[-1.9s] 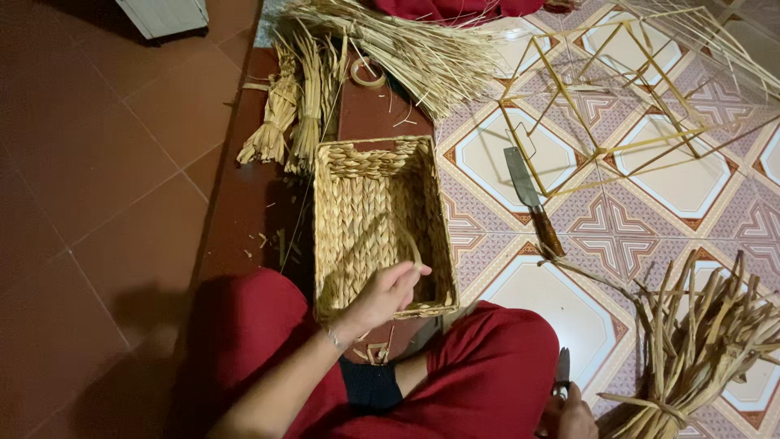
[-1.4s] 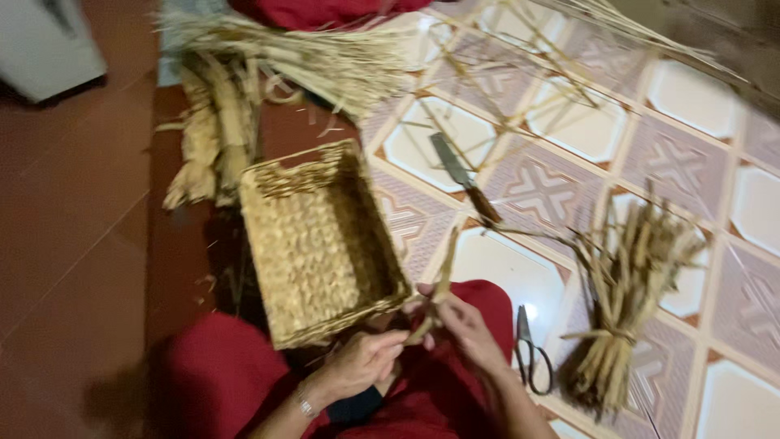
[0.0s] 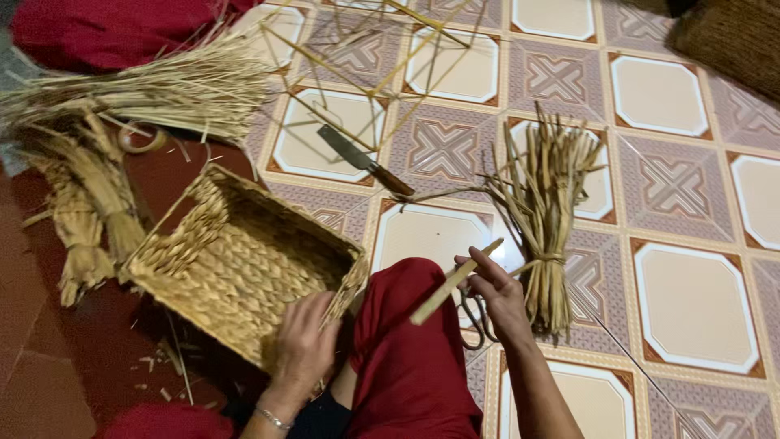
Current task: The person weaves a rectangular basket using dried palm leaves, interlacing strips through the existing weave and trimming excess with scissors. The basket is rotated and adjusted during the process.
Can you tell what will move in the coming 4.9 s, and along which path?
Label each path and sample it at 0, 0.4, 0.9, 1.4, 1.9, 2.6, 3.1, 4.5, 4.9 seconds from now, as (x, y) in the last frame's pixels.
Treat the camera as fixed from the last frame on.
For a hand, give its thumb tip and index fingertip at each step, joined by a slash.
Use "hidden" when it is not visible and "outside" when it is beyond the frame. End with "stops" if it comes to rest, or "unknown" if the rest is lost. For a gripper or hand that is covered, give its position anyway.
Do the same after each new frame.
rectangular woven basket: (247, 268) (242, 270) (242, 270) (251, 253) (243, 258) (242, 254) (257, 262) (248, 254) (263, 248)
short dried leaf strip: (455, 282) (368, 284) (395, 320) (380, 299) (359, 235) (355, 229) (406, 222) (348, 226) (354, 224)
left hand: (338, 319)/(329, 290) (362, 307)/(350, 280) (351, 323)/(354, 319) (316, 336)/(305, 329) (315, 336)/(306, 340) (326, 329)/(315, 338) (345, 246)/(341, 249) (170, 270)/(160, 282) (192, 263)/(186, 267)
right hand: (472, 276)/(473, 250) (401, 311)/(406, 307) (372, 355)/(366, 332) (395, 309)/(395, 299) (356, 245)/(372, 223) (356, 238)/(367, 237) (367, 240)/(375, 246) (354, 234)/(360, 226) (359, 231)/(369, 226)

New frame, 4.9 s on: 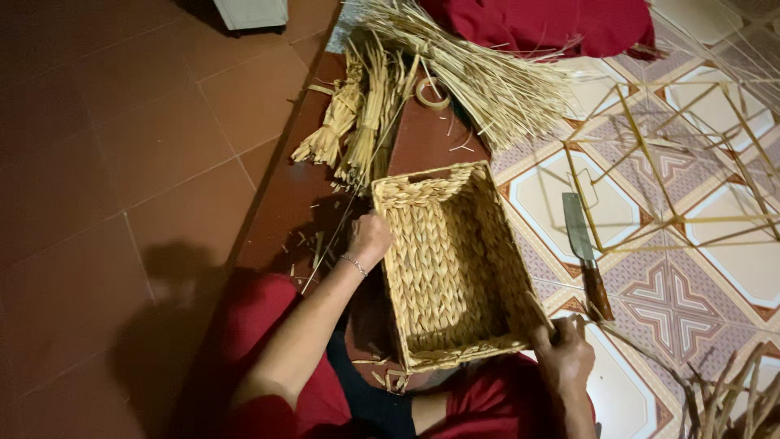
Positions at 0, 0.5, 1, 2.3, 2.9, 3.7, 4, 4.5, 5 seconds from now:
rectangular woven basket: (457, 266) (455, 270) (464, 259) (465, 307) (452, 311) (448, 300) (459, 316) (494, 335) (481, 332)
short dried leaf strip: (541, 312) (635, 356) (644, 399) (574, 345) hidden hidden hidden hidden hidden
tied bundle of thick dried leaves: (734, 405) (734, 405) (734, 405) (734, 405) (734, 405) outside outside outside outside
left hand: (391, 224)/(384, 222) (444, 329)/(442, 301) (447, 343)/(442, 357) (429, 255)/(422, 262) (411, 269)/(415, 261) (409, 268)/(405, 258) (419, 320)/(421, 311) (468, 354)/(475, 334) outside
right hand: (541, 323)/(552, 326) (635, 358)/(634, 370) (606, 384)/(611, 387) (509, 368)/(509, 353) (492, 431)/(497, 421) outside outside outside outside

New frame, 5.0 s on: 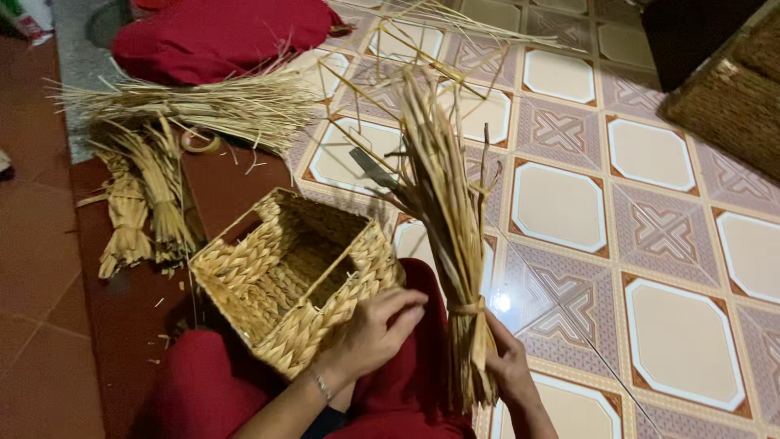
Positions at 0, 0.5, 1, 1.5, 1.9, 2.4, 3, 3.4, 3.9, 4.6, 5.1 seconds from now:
tied bundle of thick dried leaves: (448, 244) (428, 228) (426, 240) (524, 280) (512, 283) stops
long dried leaf strip: hidden hidden (348, 220) (355, 255) (344, 232) (401, 275) (444, 281) (456, 284) (413, 323) (370, 328) (370, 328)
left hand: (419, 312)/(423, 299) (424, 266)/(418, 272) (383, 231)/(385, 234) (340, 234)/(340, 237) (348, 239)/(355, 240) (396, 278)/(397, 279) (397, 327)/(398, 328) (391, 334)/(393, 330) (363, 328)/(368, 317) (361, 329)/(365, 315) (366, 335)/(363, 329)
right hand: (473, 343)/(480, 307) (466, 351)/(482, 310) (479, 348)/(493, 315) (534, 349)/(550, 333) (467, 331)/(470, 322) (424, 314)/(416, 308) (443, 288)/(439, 285) (429, 305)/(424, 297) (410, 349)/(412, 341) (381, 336)/(379, 329) (383, 326)/(379, 326)

